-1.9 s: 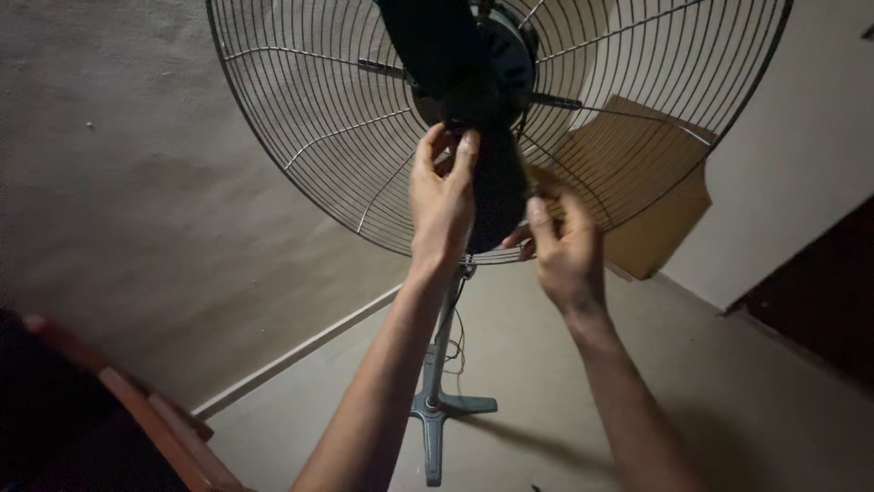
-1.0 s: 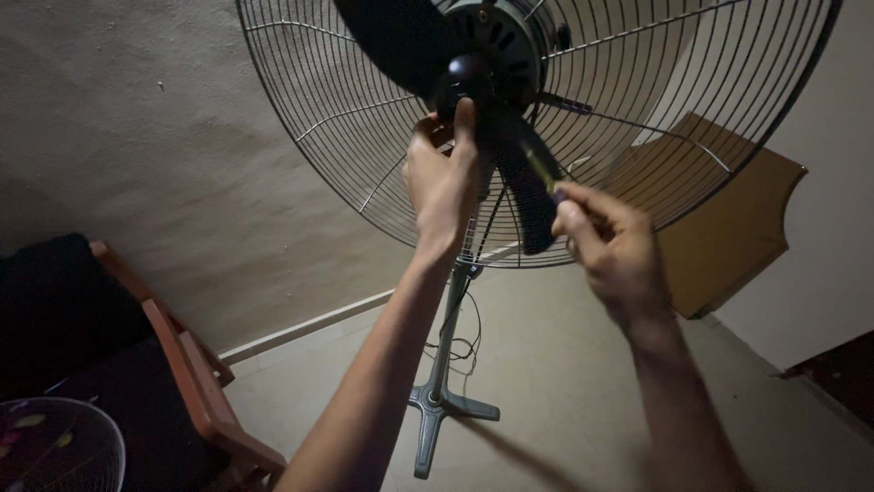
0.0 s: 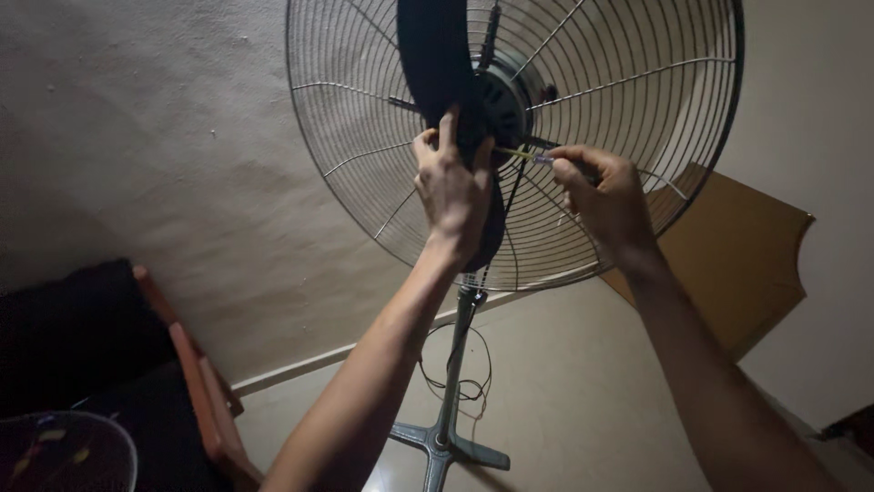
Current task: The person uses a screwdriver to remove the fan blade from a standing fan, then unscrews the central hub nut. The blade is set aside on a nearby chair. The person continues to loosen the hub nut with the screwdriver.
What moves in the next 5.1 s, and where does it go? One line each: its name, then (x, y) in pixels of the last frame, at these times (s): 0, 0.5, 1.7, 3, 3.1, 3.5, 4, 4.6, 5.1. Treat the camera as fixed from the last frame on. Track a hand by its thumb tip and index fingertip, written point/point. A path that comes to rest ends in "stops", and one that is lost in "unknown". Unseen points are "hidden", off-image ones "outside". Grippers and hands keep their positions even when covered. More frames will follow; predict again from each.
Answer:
black two-wing fan blade: (462, 131) (467, 130) (466, 129) (440, 129) (440, 132) (440, 129) (443, 127) (441, 144) (433, 136)
yellow-shaft tester screwdriver: (541, 159) (544, 153) (553, 152) (535, 146) (533, 146) (529, 140) (540, 137) (549, 190) (548, 199)
left hand: (486, 139)/(451, 102) (484, 146)/(460, 105) (490, 221)/(480, 134) (477, 213)/(463, 140) (475, 209)/(461, 138) (477, 208)/(458, 133) (474, 172)/(439, 114) (484, 164)/(441, 125) (499, 194)/(480, 193)
right hand: (558, 165)/(547, 162) (558, 156)/(553, 153) (564, 161)/(559, 157) (553, 144)/(542, 139) (551, 142)/(541, 142) (548, 134)/(539, 135) (554, 121)/(553, 150) (548, 195)/(548, 208) (546, 204)/(537, 212)

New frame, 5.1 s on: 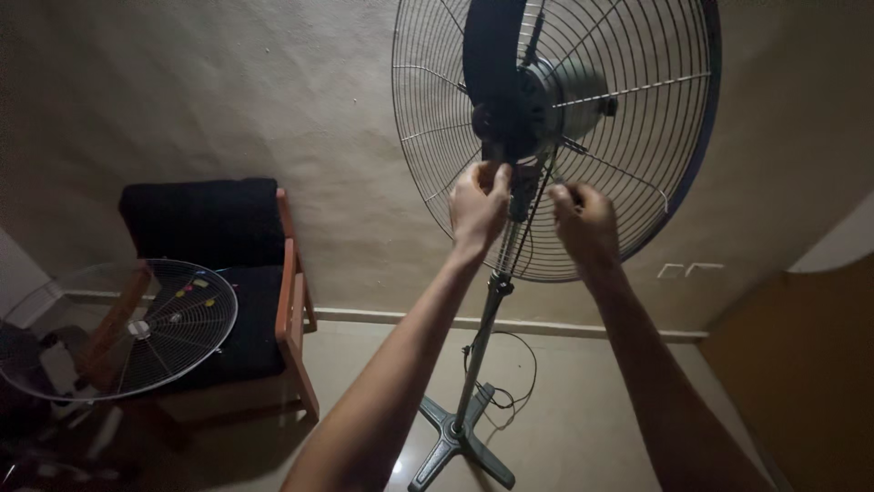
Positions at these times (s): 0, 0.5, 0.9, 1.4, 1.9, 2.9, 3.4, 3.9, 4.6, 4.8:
black two-wing fan blade: (494, 120) (510, 127) (522, 138) (542, 157) (555, 149) (555, 149) (555, 149) (555, 149) (490, 116) (485, 115)
yellow-shaft tester screwdriver: (563, 189) (672, 220) (651, 258) (540, 183) (532, 174) (532, 159) (523, 155) (518, 163) (505, 163) (504, 162)
standing fan with rear wire cage: (541, 107) (541, 107) (541, 107) (537, 123) (539, 126) (547, 120) (553, 118) (560, 121) (525, 105) (525, 105)
left hand: (505, 165)/(499, 167) (532, 133)/(503, 108) (515, 118)/(497, 91) (473, 96)/(467, 107) (483, 120)/(467, 116) (505, 113)/(495, 111) (519, 110)/(511, 106) (521, 114)/(515, 104) (474, 109)/(465, 90) (476, 124)/(469, 83)
right hand: (556, 192)/(552, 200) (647, 210)/(686, 205) (637, 251)/(632, 279) (528, 178)/(545, 165) (525, 158)/(550, 165) (522, 142)/(525, 157) (511, 138)/(522, 144) (509, 156)/(530, 147) (494, 171)/(514, 154) (496, 177)/(508, 167)

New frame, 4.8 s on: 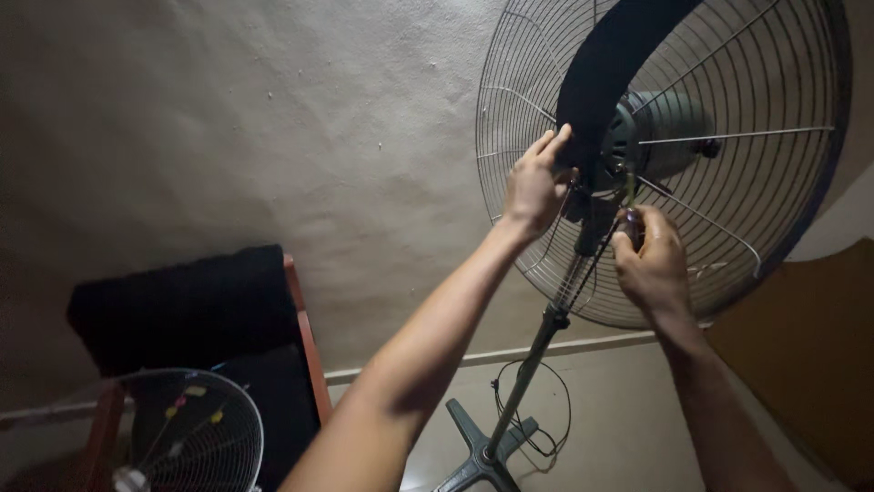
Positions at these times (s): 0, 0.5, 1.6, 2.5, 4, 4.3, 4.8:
black two-wing fan blade: (569, 156) (580, 148) (594, 153) (588, 151) (602, 151) (603, 154) (590, 149)
yellow-shaft tester screwdriver: (628, 216) (655, 223) (658, 171) (633, 165) (621, 166) stops
left hand: (578, 170)/(569, 124) (598, 162)/(573, 128) (589, 158)/(571, 134) (587, 161)/(570, 136) (596, 158)/(579, 135) (592, 160)/(578, 134) (598, 155)/(569, 126)
right hand: (623, 236)/(630, 221) (670, 233)/(661, 215) (670, 174)/(672, 171) (644, 167)/(641, 157) (622, 164)/(609, 186) (629, 163)/(619, 184) (627, 162)/(627, 173)

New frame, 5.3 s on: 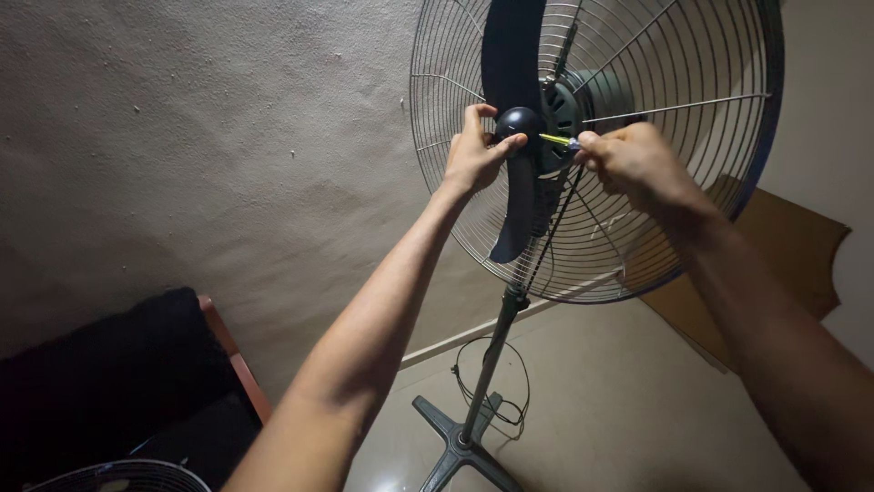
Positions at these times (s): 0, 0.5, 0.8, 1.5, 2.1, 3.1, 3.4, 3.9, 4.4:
left hand: (523, 137)/(490, 112) (529, 141)/(512, 120) (531, 142)/(504, 118) (532, 135)/(506, 137) (523, 127)/(507, 133) (528, 135)/(507, 141) stops
right hand: (581, 134)/(575, 154) (580, 147)/(583, 139) (588, 150)/(580, 153) (579, 137)/(582, 142) (586, 119)/(587, 127) (594, 118)/(595, 148) (595, 131)/(596, 125) (596, 140)/(595, 129) (601, 137)/(603, 129)

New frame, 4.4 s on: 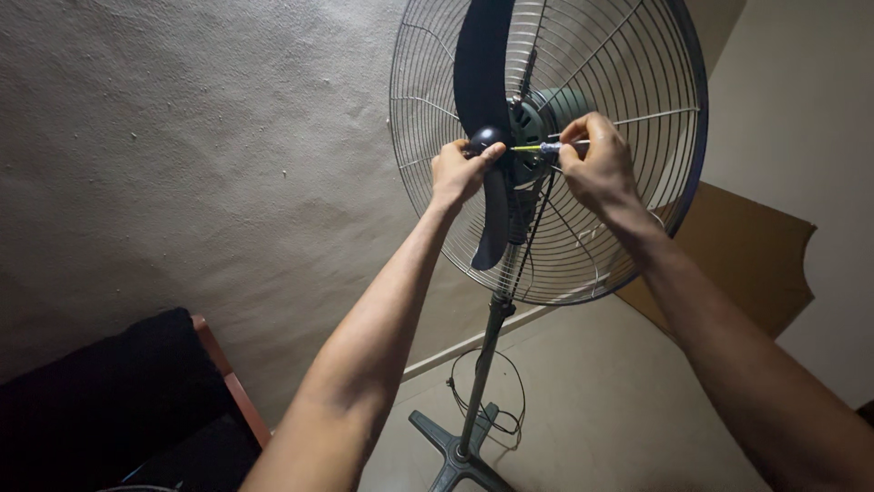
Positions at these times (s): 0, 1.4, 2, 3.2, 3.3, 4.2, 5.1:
right hand: (568, 144)/(569, 137) (563, 136)/(565, 143) (560, 144)/(558, 142) (558, 143)/(560, 140) (563, 133)/(566, 144) (555, 155)/(560, 151) (553, 152)/(552, 156)

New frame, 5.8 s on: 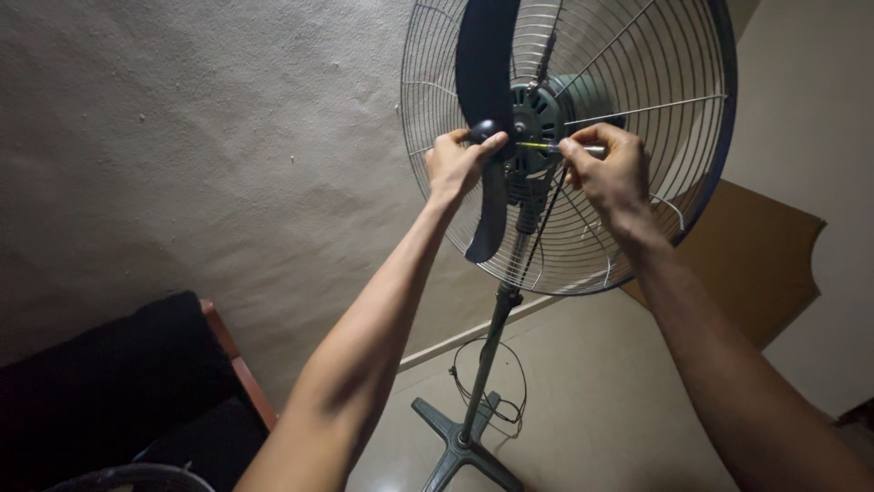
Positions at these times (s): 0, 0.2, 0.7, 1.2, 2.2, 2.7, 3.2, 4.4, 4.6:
black two-wing fan blade: (489, 138) (477, 154) (422, 174) (340, 211) (180, 302) (186, 370) (149, 428) outside outside
yellow-shaft tester screwdriver: (559, 148) (545, 161) (476, 174) (410, 201) (232, 277) (195, 345) (139, 405) outside outside
left hand: (502, 136)/(477, 141) (488, 150)/(466, 153) (422, 167)/(422, 180) (327, 202)/(347, 218) (144, 304)/(180, 290) (141, 386)/(200, 361) (116, 455)/(130, 462) outside outside
right hand: (563, 145)/(563, 148) (553, 155)/(553, 159) (481, 173)/(484, 172) (432, 217)/(427, 205) (206, 304)/(221, 299) (169, 387)/(201, 360) (132, 460)/(160, 405) outside outside

